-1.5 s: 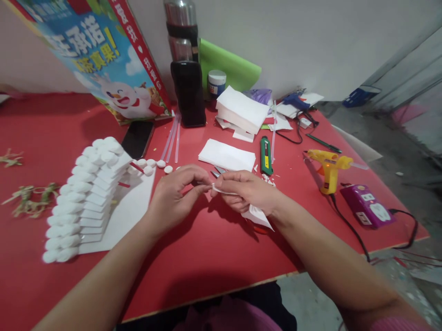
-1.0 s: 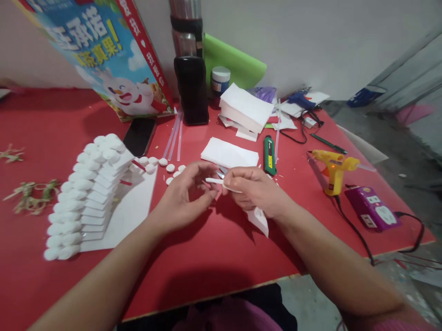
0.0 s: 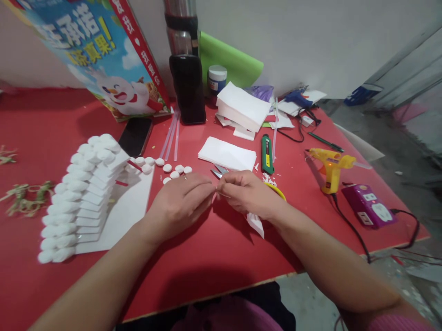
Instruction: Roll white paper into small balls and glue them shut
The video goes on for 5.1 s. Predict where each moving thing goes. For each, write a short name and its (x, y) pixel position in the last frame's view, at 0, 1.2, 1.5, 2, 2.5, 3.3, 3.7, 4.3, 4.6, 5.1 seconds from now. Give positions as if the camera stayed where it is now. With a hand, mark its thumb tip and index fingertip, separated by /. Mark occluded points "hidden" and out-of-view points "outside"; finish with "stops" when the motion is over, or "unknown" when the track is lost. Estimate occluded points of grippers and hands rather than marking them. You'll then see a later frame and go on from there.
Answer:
white tissue paper piece: (253, 219) (218, 182) (229, 211) (234, 209) (234, 211) (230, 213) (238, 216) (235, 220) (237, 214) (239, 213)
left hand: (211, 193)/(217, 193) (217, 182)/(210, 186) (210, 178)/(209, 183) (211, 184)/(218, 185) (217, 181)/(220, 176) (208, 178)/(214, 178) (212, 181)/(217, 180) (213, 185)/(222, 181) (216, 184)/(217, 184) (218, 186)/(213, 188)
right hand: (217, 190)/(225, 196) (218, 184)/(223, 192) (211, 185)/(217, 193) (211, 177)/(218, 184) (217, 182)/(220, 187) (213, 179)/(209, 181) (212, 180)/(221, 185) (213, 179)/(220, 186) (217, 186)/(217, 193) (215, 186)/(219, 191)

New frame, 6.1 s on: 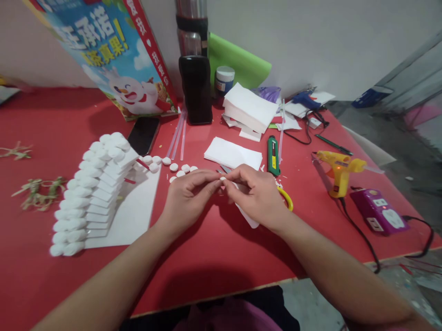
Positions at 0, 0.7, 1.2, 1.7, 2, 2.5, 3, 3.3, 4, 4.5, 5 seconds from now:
white tissue paper piece: (245, 213) (253, 204) (239, 201) (240, 196) (239, 202) (230, 207) (243, 207) (241, 203) (240, 204) (237, 192) (222, 176)
left hand: (221, 182)/(225, 185) (215, 184)/(218, 184) (216, 183)/(218, 183) (217, 178)/(214, 176) (219, 179)/(215, 178) (216, 179)/(221, 178) (222, 183)/(224, 179) (224, 182)/(226, 181) (220, 183)/(217, 179) (223, 183)/(220, 180) (221, 178)/(216, 176)
right hand: (221, 184)/(224, 186) (225, 181)/(218, 188) (219, 190)/(221, 182) (220, 177)/(225, 181) (219, 179)/(226, 183) (222, 180)/(219, 187) (227, 182)/(224, 188) (225, 179)/(225, 183) (229, 160)/(215, 182) (224, 181)/(211, 180) (221, 179)/(219, 188)

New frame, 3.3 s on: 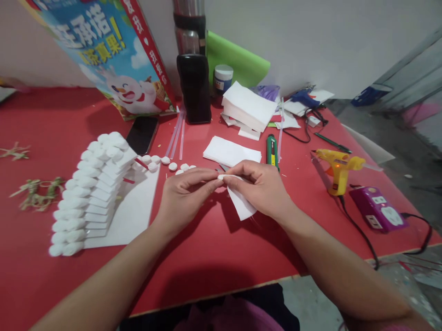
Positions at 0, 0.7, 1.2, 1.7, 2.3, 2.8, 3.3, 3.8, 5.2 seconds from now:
white tissue paper piece: (240, 201) (239, 202) (236, 191) (220, 175) (219, 185) (217, 190) (220, 194) (222, 185) (234, 186)
left hand: (223, 181)/(224, 180) (219, 182)/(216, 178) (221, 181)/(218, 179) (220, 177)/(214, 175) (221, 186)/(214, 185) (223, 194)/(215, 192) (226, 199)/(215, 198) (223, 185)/(226, 185) (214, 176)/(217, 176)
right hand: (223, 178)/(224, 181) (228, 159)/(214, 181) (222, 180)/(210, 179) (220, 178)/(218, 187) (225, 191)/(226, 199) (225, 195)/(226, 203) (225, 197)/(225, 206) (223, 187)/(227, 198) (228, 161)/(223, 183)

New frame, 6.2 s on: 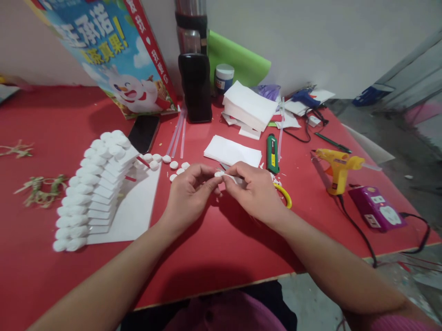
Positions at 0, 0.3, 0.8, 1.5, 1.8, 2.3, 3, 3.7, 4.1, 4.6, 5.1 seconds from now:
white tissue paper piece: (224, 177) (223, 184) (223, 182) (226, 178) (221, 179) (227, 179) (231, 185) (223, 177) (230, 179) (226, 176) (220, 183)
left hand: (221, 177)/(217, 178) (224, 188)/(216, 185) (223, 183)/(227, 185) (219, 177)/(226, 179) (218, 179)/(222, 179) (221, 177)/(221, 178) (213, 174)/(214, 173) (220, 180)/(221, 179) (218, 179)/(216, 177) (221, 179)/(219, 178) (226, 188)/(216, 184)
right hand: (224, 178)/(226, 184) (225, 186)/(223, 192) (225, 183)/(226, 191) (222, 177)/(226, 184) (225, 182)/(224, 188) (222, 181)/(225, 182) (234, 155)/(214, 174) (221, 179)/(220, 188) (222, 181)/(220, 167) (220, 178)/(222, 186) (226, 186)/(223, 196)

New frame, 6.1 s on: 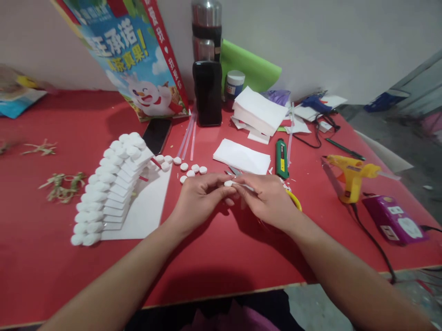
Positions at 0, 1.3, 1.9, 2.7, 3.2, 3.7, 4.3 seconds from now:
white tissue paper piece: (230, 184) (241, 191) (233, 179) (237, 176) (234, 179) (237, 180) (231, 185)
left hand: (237, 187)/(241, 182) (229, 181)/(235, 181) (231, 180)/(233, 180) (233, 180)/(232, 179) (232, 179)/(230, 179) (235, 180)/(232, 180) (235, 189)/(233, 183)
right hand: (235, 183)/(231, 190) (235, 176)/(233, 195) (233, 180)/(238, 196) (231, 180)/(236, 177) (231, 178)/(235, 178) (230, 180)/(239, 183) (235, 186)/(236, 192)

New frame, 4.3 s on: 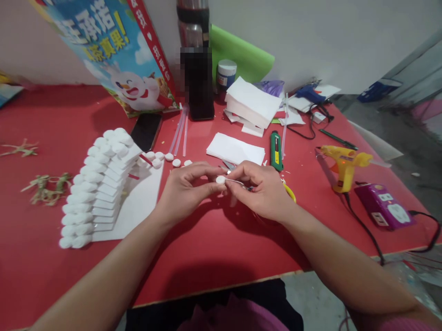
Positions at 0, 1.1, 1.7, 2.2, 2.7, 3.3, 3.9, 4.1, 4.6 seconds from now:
white tissue paper piece: (223, 180) (225, 175) (220, 176) (218, 181) (225, 176) (225, 180) (225, 175) (222, 174) (205, 173)
left hand: (227, 184)/(226, 179) (223, 178)/(223, 173) (228, 179)/(220, 177) (230, 189)/(223, 180) (228, 182)/(231, 180) (226, 184)/(230, 182) (232, 179)/(230, 178) (228, 177)/(226, 174) (210, 184)/(213, 180)
right hand: (227, 182)/(228, 188) (222, 177)/(215, 173) (228, 179)/(223, 186) (228, 184)/(221, 190) (225, 178)/(229, 188) (228, 180)/(227, 190) (231, 179)/(230, 185) (229, 180)/(226, 183) (236, 156)/(232, 175)

